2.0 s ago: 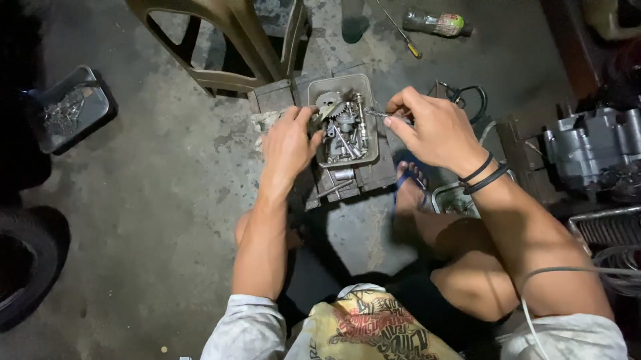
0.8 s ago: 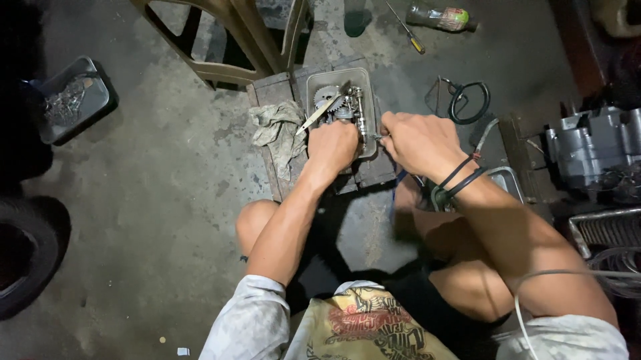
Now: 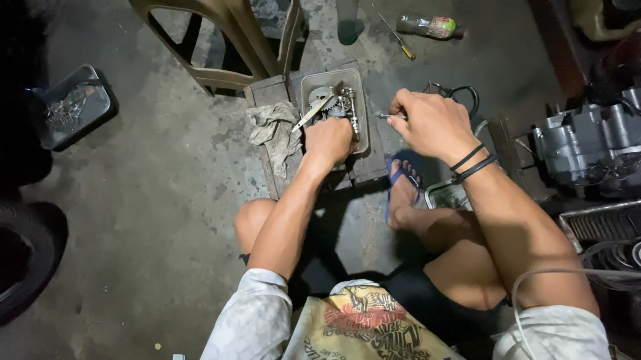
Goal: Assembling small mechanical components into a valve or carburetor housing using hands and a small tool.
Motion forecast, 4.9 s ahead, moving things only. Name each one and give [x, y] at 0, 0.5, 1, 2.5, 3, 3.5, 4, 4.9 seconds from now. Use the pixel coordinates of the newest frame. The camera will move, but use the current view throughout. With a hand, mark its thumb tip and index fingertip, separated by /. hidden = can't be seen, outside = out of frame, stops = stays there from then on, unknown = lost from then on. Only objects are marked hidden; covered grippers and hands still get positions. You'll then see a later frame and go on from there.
thin metal scraper blade: [389, 116] [401, 112] [395, 116] [343, 88] [342, 100] [347, 89] [352, 106] [356, 114]
small metal engine valve: hidden hidden hidden [315, 110] [313, 106] [317, 106] [336, 109] [345, 108]
left hand: [350, 144]/[341, 140] [355, 143]/[352, 144] [350, 148]/[343, 144] [318, 117]/[309, 97] [315, 120]/[304, 97] [323, 116]/[312, 92] [342, 120]/[332, 99] [351, 122]/[341, 100]
right hand: [396, 120]/[399, 114] [406, 116]/[408, 111] [400, 119]/[401, 113] [322, 100]/[325, 99] [322, 111]/[324, 107] [357, 99]/[353, 97] [360, 105]/[361, 108] [363, 114]/[371, 119]

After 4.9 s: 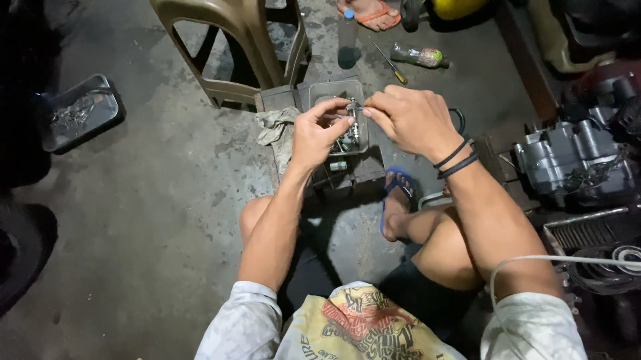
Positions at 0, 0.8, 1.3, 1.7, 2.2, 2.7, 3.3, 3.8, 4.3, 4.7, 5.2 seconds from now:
thin metal scraper blade: [363, 108] [365, 101] [353, 105] [353, 105] [349, 107] [358, 98] [359, 108] [361, 105] [356, 115] [362, 114] [361, 113]
small metal engine valve: [352, 106] [346, 104] [343, 105] [337, 107] [337, 107] [335, 107] [336, 107] [339, 108] [345, 112] [348, 115] [349, 117]
left hand: [357, 119]/[348, 100] [349, 115]/[341, 97] [349, 115]/[339, 99] [342, 116]/[332, 98] [341, 117]/[331, 100] [338, 116]/[329, 100] [340, 113]/[334, 97] [344, 116]/[336, 99] [352, 122]/[343, 103] [354, 123]/[346, 104] [352, 128]/[346, 111]
right hand: [369, 107]/[375, 113] [374, 104]/[384, 105] [360, 107]/[368, 112] [360, 106]/[368, 107] [357, 107]/[360, 110] [366, 99]/[368, 100] [365, 110]/[370, 110] [369, 106]/[370, 107] [364, 117]/[369, 119] stops

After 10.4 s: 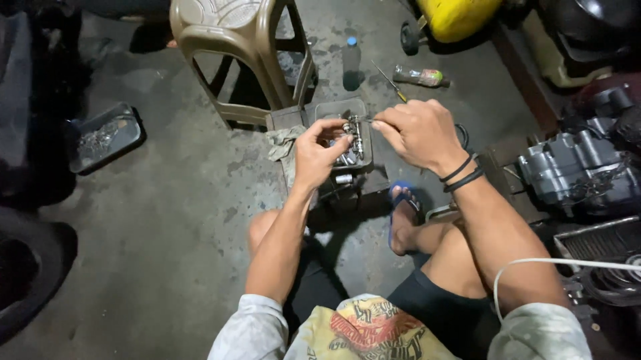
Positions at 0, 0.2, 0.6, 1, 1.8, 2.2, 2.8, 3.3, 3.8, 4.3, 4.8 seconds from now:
thin metal scraper blade: [369, 120] [370, 122] [370, 121] [366, 126] [368, 133] [367, 132] [360, 136] [362, 121] [345, 111] [355, 113] [349, 118]
small metal engine valve: [349, 128] [351, 127] [352, 126] [351, 127] [358, 133] [356, 134] [353, 133] [333, 140] [320, 147] [324, 173] [325, 136]
left hand: [352, 136]/[344, 120] [355, 134]/[348, 119] [357, 137]/[349, 120] [355, 138]/[347, 120] [359, 143]/[353, 126] [358, 143]/[353, 126] [354, 142]/[350, 124] [328, 141]/[332, 123] [322, 152]/[318, 135] [329, 179]/[322, 168] [328, 140]/[314, 117]
right hand: [378, 123]/[380, 123] [379, 122]/[385, 123] [378, 124]/[381, 125] [375, 129]/[381, 128] [376, 131]/[377, 134] [375, 133]/[380, 134] [366, 139]/[372, 138] [371, 125]/[369, 123] [351, 114]/[345, 118] [352, 111]/[351, 109] [344, 118]/[347, 118]

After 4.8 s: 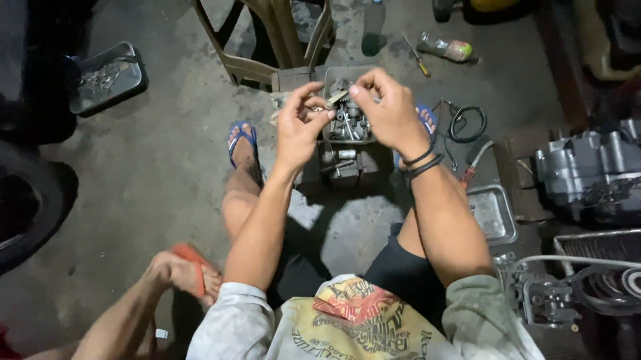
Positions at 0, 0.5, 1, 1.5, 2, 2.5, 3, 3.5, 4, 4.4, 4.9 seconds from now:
thin metal scraper blade: [359, 91] [358, 110] [337, 114] [342, 115] [338, 120] [333, 106] [329, 101] [331, 112] [337, 111] stops
small metal engine valve: [330, 108] [323, 106] [316, 113] [323, 118] [324, 119] [325, 119] [320, 113] stops
left hand: [332, 113]/[320, 85] [321, 111]/[316, 93] [315, 115]/[306, 101] [322, 122]/[312, 109] [321, 122]/[310, 118] [324, 121]/[323, 115] [322, 122]/[317, 102] [315, 118]/[310, 106] [317, 118]/[312, 110] stops
right hand: [352, 90]/[356, 90] [350, 107]/[351, 110] [336, 111]/[340, 113] [346, 111]/[347, 114] [343, 116]/[343, 118] [338, 103]/[335, 106] [335, 102]/[332, 103] [337, 113]/[339, 112] [344, 110]/[348, 110] [341, 108]/[345, 107] [345, 109]/[349, 110]

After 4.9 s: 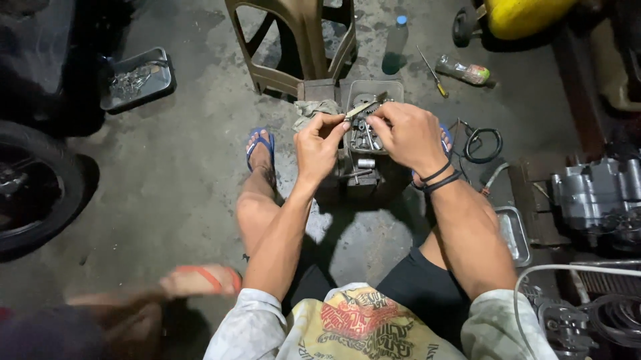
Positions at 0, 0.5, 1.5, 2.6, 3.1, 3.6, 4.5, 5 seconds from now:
left hand: [346, 123]/[344, 115] [348, 125]/[344, 117] [348, 124]/[344, 115] [345, 122]/[340, 113] [354, 123]/[348, 114] stops
right hand: [373, 118]/[376, 119] [367, 118]/[371, 118] [370, 116]/[372, 116] [357, 117]/[359, 119] [365, 118]/[366, 120] [369, 118]/[368, 120] [371, 116]/[370, 110] [364, 124]/[363, 118]

